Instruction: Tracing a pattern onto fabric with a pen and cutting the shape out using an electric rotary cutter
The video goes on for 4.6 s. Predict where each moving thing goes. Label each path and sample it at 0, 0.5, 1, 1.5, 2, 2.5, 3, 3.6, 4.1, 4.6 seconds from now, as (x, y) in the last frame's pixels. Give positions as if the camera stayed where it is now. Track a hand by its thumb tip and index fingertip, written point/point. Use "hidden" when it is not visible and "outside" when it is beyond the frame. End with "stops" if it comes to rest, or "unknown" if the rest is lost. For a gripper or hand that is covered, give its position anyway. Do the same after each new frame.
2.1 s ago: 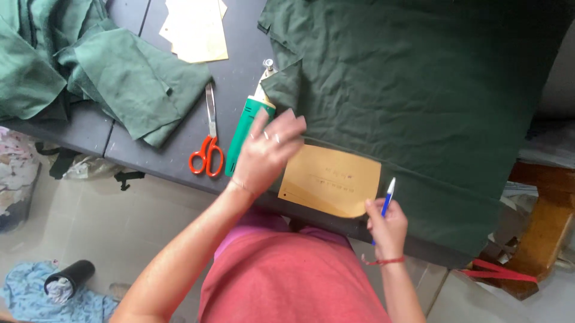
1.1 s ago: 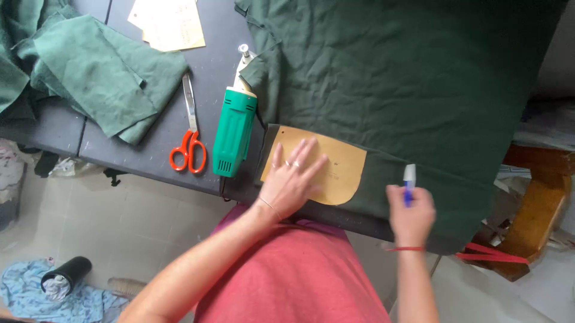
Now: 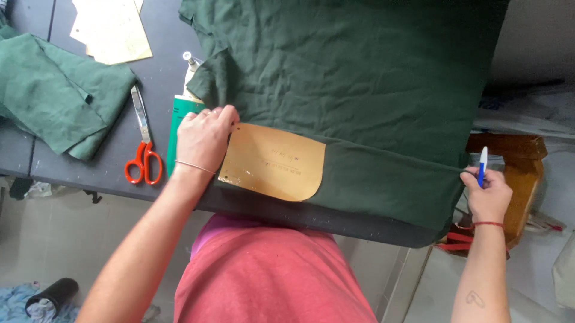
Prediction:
tan cardboard pattern template: (273, 162) (272, 161) (267, 159) (269, 159) (262, 160) stops
blue and white pen: (482, 167) (334, 177) (328, 173) (328, 174) (355, 153) (233, 149) (246, 124) (271, 132) (349, 160) (299, 216)
left hand: (233, 123)/(231, 123) (296, 182)/(293, 151) (294, 183)/(286, 150) (299, 189)/(289, 149) (295, 192)/(284, 143) (286, 181)/(268, 175) (296, 190)/(278, 163) (294, 193)/(277, 141) (294, 192)/(290, 141) (293, 192)/(289, 140)
right hand: (465, 176)/(471, 169) (315, 183)/(320, 184) (304, 184)/(315, 179) (306, 186)/(316, 181) (348, 131)/(317, 137) (214, 168)/(212, 162) (225, 143)/(222, 137) (252, 128)/(247, 122) (330, 149)/(329, 144) (299, 199)/(298, 192)

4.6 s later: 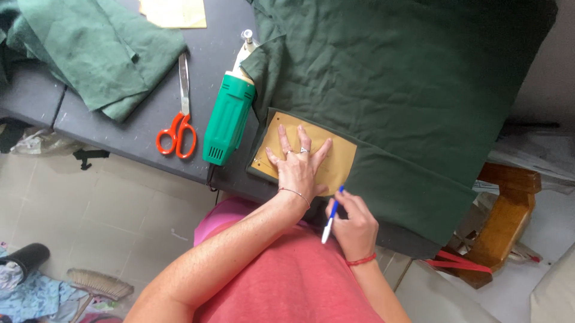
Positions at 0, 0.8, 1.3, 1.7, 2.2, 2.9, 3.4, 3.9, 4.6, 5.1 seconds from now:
tan cardboard pattern template: (305, 154) (312, 153) (310, 156) (313, 158) (396, 195) (393, 189) (393, 190) (396, 184) (392, 188) (388, 187)
blue and white pen: (332, 215) (327, 187) (406, 183) (369, 171) (445, 208) (442, 202) (471, 203) (380, 172) (419, 165) (469, 212)
left hand: (324, 192)/(331, 141) (283, 153)/(296, 147) (274, 165)/(297, 145) (286, 170)/(309, 160) (308, 179)/(314, 186) (398, 215)/(412, 187) (393, 216)/(407, 189) (388, 212)/(375, 202) (396, 211)/(400, 190) (393, 216)/(409, 191)
right hand: (333, 200)/(335, 193) (303, 190)/(299, 186) (378, 181)/(372, 182) (352, 180)/(356, 177) (426, 213)/(431, 214) (421, 206)/(427, 206) (442, 191)/(437, 188) (363, 186)/(360, 181) (396, 161)/(396, 156) (456, 194)/(456, 188)

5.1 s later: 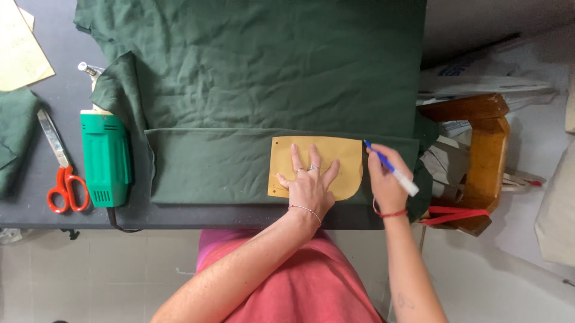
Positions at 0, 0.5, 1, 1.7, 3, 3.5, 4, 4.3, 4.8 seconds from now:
tan cardboard pattern template: (315, 168) (316, 166) (322, 162) (324, 167) (179, 53) stops
blue and white pen: (391, 168) (354, 224) (344, 194) (382, 184) (425, 140) (460, 174) (438, 266) (428, 271) (433, 266)
large dark green fabric sheet: (274, 99) (274, 99) (274, 99) (274, 99) (287, 114) (293, 118) (296, 160) (289, 151) (302, 157)
left hand: (328, 196)/(335, 164) (336, 195)/(342, 160) (298, 186)/(313, 164) (294, 187)/(314, 165) (260, 142)/(252, 120) (192, 176)/(184, 167) (175, 286)/(184, 280) (310, 224)/(315, 209) (292, 228)/(293, 193)
right hand: (373, 153)/(371, 147) (352, 204)/(351, 198) (319, 198)/(318, 192) (361, 196)/(357, 191) (416, 151)/(412, 145) (437, 198)/(444, 181) (434, 281)/(436, 282) (422, 283)/(426, 283) (426, 282)/(427, 278)

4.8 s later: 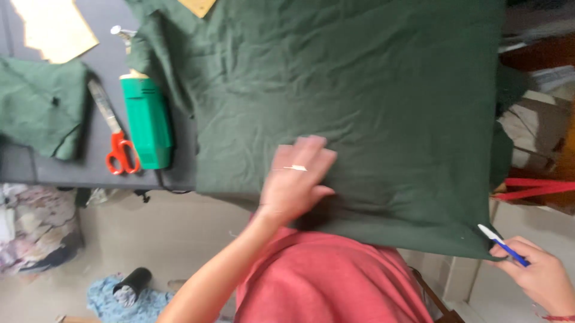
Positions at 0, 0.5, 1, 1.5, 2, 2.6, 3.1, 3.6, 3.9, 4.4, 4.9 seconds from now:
blue and white pen: (505, 247) (511, 240) outside (565, 89) (560, 75) (541, 75) (532, 78) (539, 77) outside (375, 139) (497, 156)
large dark green fabric sheet: (341, 117) (337, 114) (337, 95) (325, 72) (334, 70) (342, 63) (342, 56) (328, 62) (327, 64) (323, 66) (322, 74)
left hand: (327, 193)/(327, 155) (229, 196)/(219, 189) (173, 192)/(171, 179) (188, 121)/(181, 105) (185, 112)/(182, 101) (287, 149)/(278, 128) (232, 136)/(211, 109) (271, 127)/(261, 94) (373, 154)/(374, 115) (362, 147)/(371, 112) (379, 159)/(392, 116)
right hand: (493, 264)/(495, 259) (495, 259)/(501, 257) (571, 188)/(571, 180) (535, 108)/(538, 103) (530, 96)/(536, 91) (519, 94)/(525, 89) (511, 96)/(514, 91) (513, 93)/(517, 89) (544, 87)/(524, 95) (370, 133)/(372, 121) (481, 140)/(496, 142)

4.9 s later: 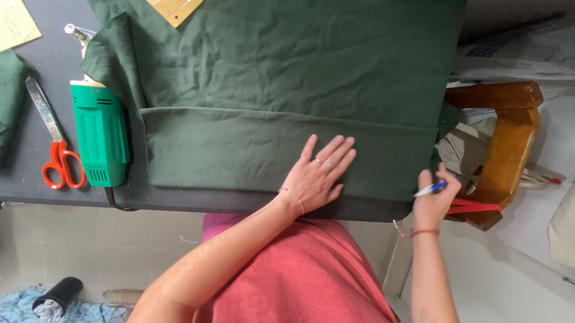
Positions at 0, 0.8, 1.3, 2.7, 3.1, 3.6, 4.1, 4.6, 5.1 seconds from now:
blue and white pen: (435, 188) (439, 158) (348, 73) (320, 75) stops
large dark green fabric sheet: (292, 97) (298, 91) (296, 73) (296, 73) (274, 90) (271, 88) (280, 78) (288, 68) (292, 62)
green electric rotary cutter: (99, 126) (99, 126) (99, 126) (195, 271) (208, 255) (222, 242) (271, 218) (298, 172) (331, 121)
left hand: (341, 186)/(356, 150) (384, 182)/(402, 156) (152, 100)/(144, 69) (73, 159)/(97, 155) (207, 206)/(218, 186) (208, 206)/(218, 185) (210, 203)/(222, 184) (222, 185)/(221, 183) (218, 180)/(213, 189)
right hand: (423, 171)/(434, 174) (432, 140)/(435, 120) (339, 113)/(361, 98) (153, 268)/(167, 259) (163, 231)/(203, 239) (174, 211)/(210, 224) (230, 202)/(262, 200) (265, 169)/(294, 159) (325, 148)/(319, 119)

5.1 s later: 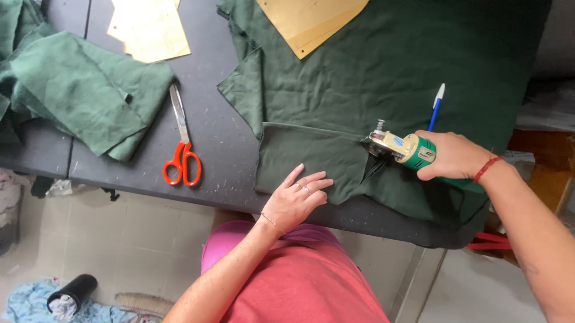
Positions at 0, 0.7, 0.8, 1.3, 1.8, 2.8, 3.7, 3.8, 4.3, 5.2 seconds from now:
large dark green fabric sheet: (386, 99) (389, 81) (389, 77) (384, 71) (387, 84) (381, 97) stops
green electric rotary cutter: (420, 153) (360, 128) (348, 124) (307, 117) (382, 161) (403, 188) (381, 203) (378, 205) (359, 204) (315, 194)
left hand: (325, 195)/(320, 202) (323, 197)/(316, 196) (322, 197)/(315, 196) (320, 200)/(312, 198) (263, 165)/(271, 142) (179, 172)/(182, 156) (180, 170)/(181, 154) stops
right hand: (422, 177)/(412, 151) (362, 152)/(353, 122) (352, 150)/(344, 120) (311, 143)/(304, 111) (381, 190)/(373, 153) (410, 211)/(395, 187) (387, 228)/(374, 198) (379, 230)/(370, 199) (354, 230)/(354, 198) (314, 222)/(316, 188)

